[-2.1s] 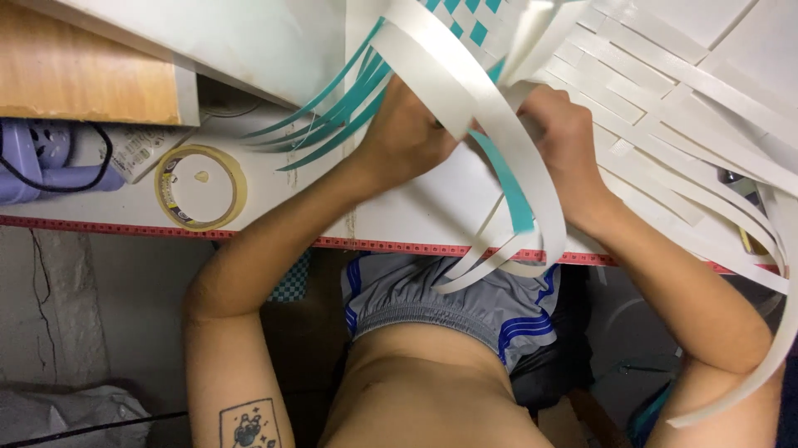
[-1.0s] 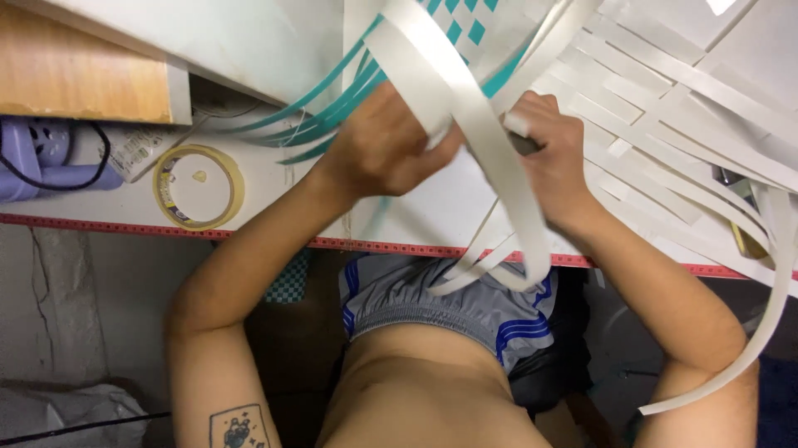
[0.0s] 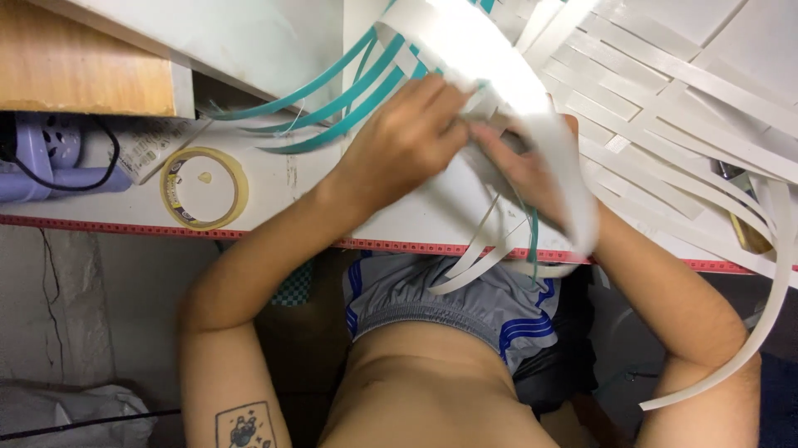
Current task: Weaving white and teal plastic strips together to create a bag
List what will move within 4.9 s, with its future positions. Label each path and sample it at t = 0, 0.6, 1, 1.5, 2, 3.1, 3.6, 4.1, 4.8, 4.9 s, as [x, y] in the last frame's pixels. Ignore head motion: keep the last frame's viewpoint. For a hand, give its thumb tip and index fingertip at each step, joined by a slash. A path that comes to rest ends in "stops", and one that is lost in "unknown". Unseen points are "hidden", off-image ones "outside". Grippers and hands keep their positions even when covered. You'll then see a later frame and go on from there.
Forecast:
left hand: [459, 116]/[460, 127] [475, 126]/[462, 136] [450, 100]/[433, 117] [465, 103]/[460, 87] [461, 122]/[468, 111] [474, 103]/[479, 98] [490, 114]/[499, 92] [490, 116]/[507, 110] [478, 113]/[479, 116] [481, 116]/[478, 123]
right hand: [475, 127]/[488, 131] [488, 135]/[523, 148] [498, 121]/[491, 128] [486, 133]/[481, 142] [489, 133]/[488, 130] [563, 82]/[553, 93] [510, 119]/[500, 136] [533, 137]/[527, 114] [571, 168]/[550, 145] [568, 172]/[545, 150]

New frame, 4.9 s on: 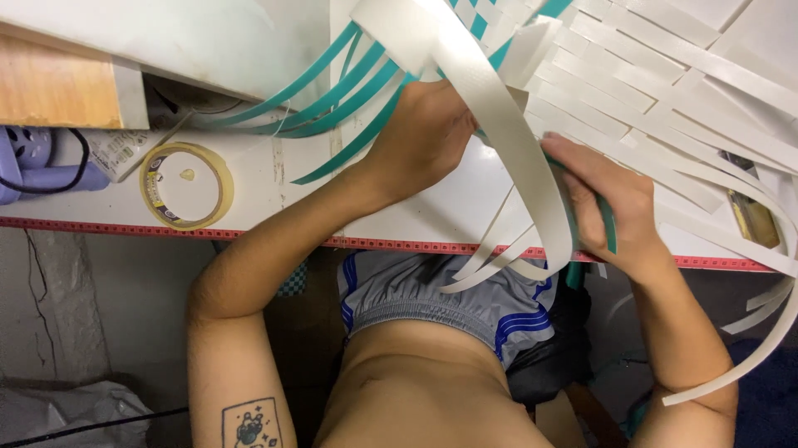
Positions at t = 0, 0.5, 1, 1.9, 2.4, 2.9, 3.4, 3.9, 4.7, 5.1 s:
white and teal woven plastic strip bag: [521, 70] [528, 70] [534, 70] [526, 74] [525, 70] [517, 67] [511, 61] stops
left hand: [482, 109]/[478, 118] [495, 114]/[503, 125] [477, 122]/[485, 134] [495, 104]/[489, 104] [489, 98]/[448, 101] [484, 92]/[442, 94] [475, 87]/[432, 82] [483, 85]/[430, 75] [484, 111]/[468, 123] [493, 113]/[477, 133]
right hand: [573, 171]/[549, 147] [578, 294]/[529, 203] [497, 162]/[540, 168] [565, 167]/[518, 124] [500, 135]/[526, 162] [545, 146]/[514, 145] [489, 125]/[494, 141] [503, 123]/[509, 140] [521, 136]/[496, 137] [516, 128]/[496, 135]

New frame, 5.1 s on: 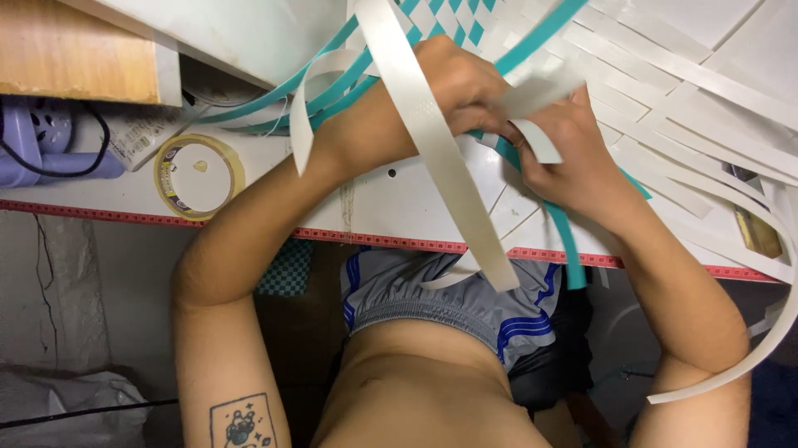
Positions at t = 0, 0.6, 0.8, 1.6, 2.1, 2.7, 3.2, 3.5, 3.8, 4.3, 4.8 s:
white and teal woven plastic strip bag: [526, 62] [524, 65] [522, 64] [524, 61] [528, 61] [539, 57] [542, 66] [543, 68] [540, 64] stops
left hand: [504, 113]/[487, 132] [509, 102]/[460, 117] [513, 105]/[495, 119] [525, 125]/[521, 142] [517, 127]/[517, 114] [396, 175]/[357, 122] [453, 125]/[464, 109] [463, 118]/[469, 92] [471, 117]/[470, 109] [459, 105]/[461, 110] [458, 112]/[492, 97]
right hand: [525, 131]/[505, 137] [516, 137]/[507, 144] [529, 128]/[508, 126] [481, 139]/[489, 141] [484, 125]/[491, 143] [476, 135]/[498, 162] [476, 138]/[471, 148] [482, 141]/[486, 157] [502, 159]/[475, 140] [476, 135]/[484, 147] [469, 136]/[467, 137]

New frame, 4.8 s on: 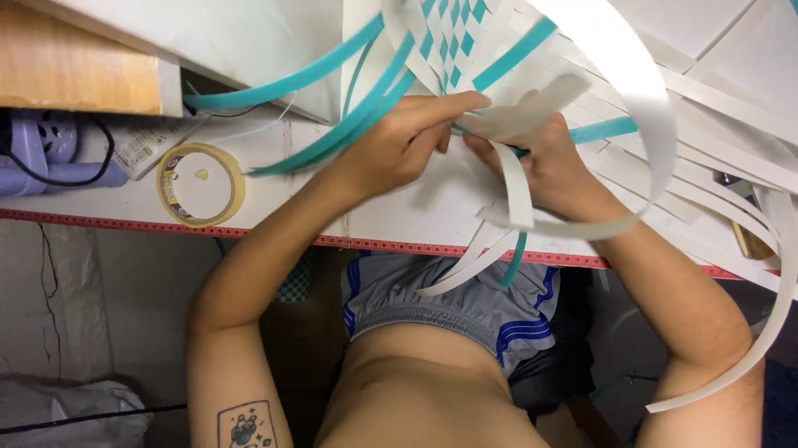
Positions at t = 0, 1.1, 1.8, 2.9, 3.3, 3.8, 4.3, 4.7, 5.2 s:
white and teal woven plastic strip bag: [530, 68] [532, 74] [522, 73] [522, 77] [518, 77] [526, 79] [524, 79] [523, 84] [518, 76]
left hand: [450, 117]/[483, 103] [450, 113]/[467, 113] [473, 113]/[482, 100] [473, 108]/[478, 130] [468, 116]/[476, 118] [468, 128]/[476, 132] [481, 148]/[487, 125] [481, 148]/[487, 139] [475, 129]/[480, 134]
right hand: [463, 141]/[461, 142] [486, 124]/[482, 143] [461, 127]/[465, 139] [473, 123]/[479, 139] [465, 127]/[474, 149] [467, 134]/[483, 156] [465, 140]/[504, 167] [461, 144]/[477, 161] [505, 140]/[491, 118]

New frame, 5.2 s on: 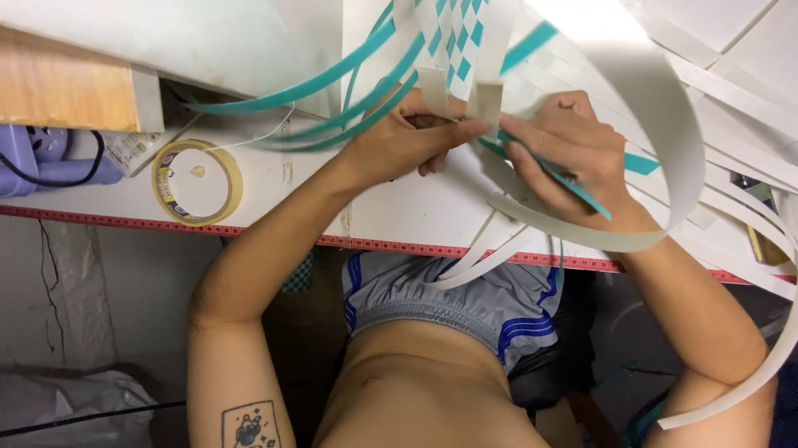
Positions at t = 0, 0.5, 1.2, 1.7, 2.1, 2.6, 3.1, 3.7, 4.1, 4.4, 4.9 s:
white and teal woven plastic strip bag: [530, 75] [530, 80] [526, 70] [535, 62] [527, 67] [536, 60] [552, 60] [552, 61] [547, 65] stops
left hand: [482, 131]/[487, 136] [477, 129]/[465, 141] [476, 117]/[452, 151] [449, 124]/[453, 82] [471, 159]/[475, 167] [406, 143]/[422, 131] [458, 106]/[455, 76] [462, 123]/[440, 127] [464, 104]/[464, 122] [449, 89]/[443, 106] [455, 105]/[465, 106]
right hand: [515, 144]/[500, 120] [519, 185]/[492, 141] [487, 148]/[507, 154] [486, 136]/[468, 128] [468, 128]/[497, 159] [476, 145]/[451, 119] [484, 143]/[479, 156] [475, 151]/[473, 157] [451, 125]/[468, 145] [479, 122]/[470, 97] [474, 137]/[463, 119]

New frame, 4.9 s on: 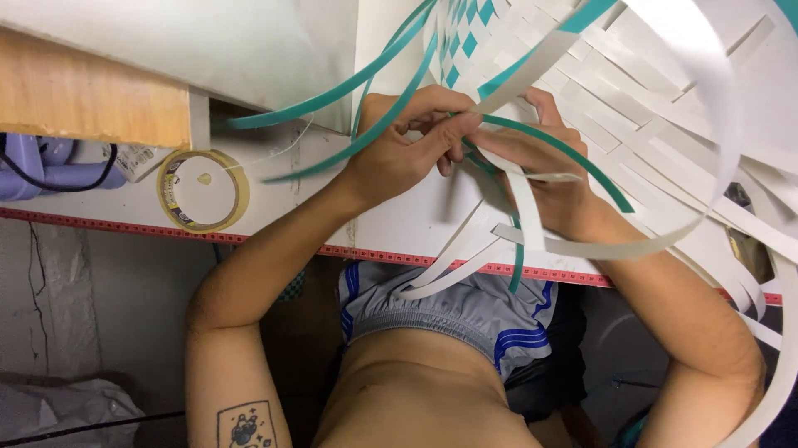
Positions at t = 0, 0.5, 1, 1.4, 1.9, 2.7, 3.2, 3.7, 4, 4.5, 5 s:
white and teal woven plastic strip bag: [551, 87] [552, 90] [549, 88] [553, 90] [553, 92] [544, 93] [540, 92] [548, 95] [543, 101] [537, 99] [551, 104]
left hand: [468, 123]/[477, 124] [475, 145]/[486, 138] [462, 135]/[471, 140] [465, 135]/[474, 139] [477, 143]/[489, 135] [481, 154]/[489, 156] [468, 131]/[442, 142] [465, 166]/[487, 111] [469, 173]/[459, 172] [441, 122]/[462, 143] [447, 128]/[459, 153]
right hand: [482, 153]/[473, 136] [483, 152]/[473, 156] [509, 133]/[493, 159] [509, 129]/[487, 136] [467, 171]/[456, 147] [506, 158]/[492, 164] [515, 185]/[489, 153] [509, 198]/[486, 159] [513, 205]/[476, 176] [505, 227]/[488, 173] [450, 174]/[450, 135]

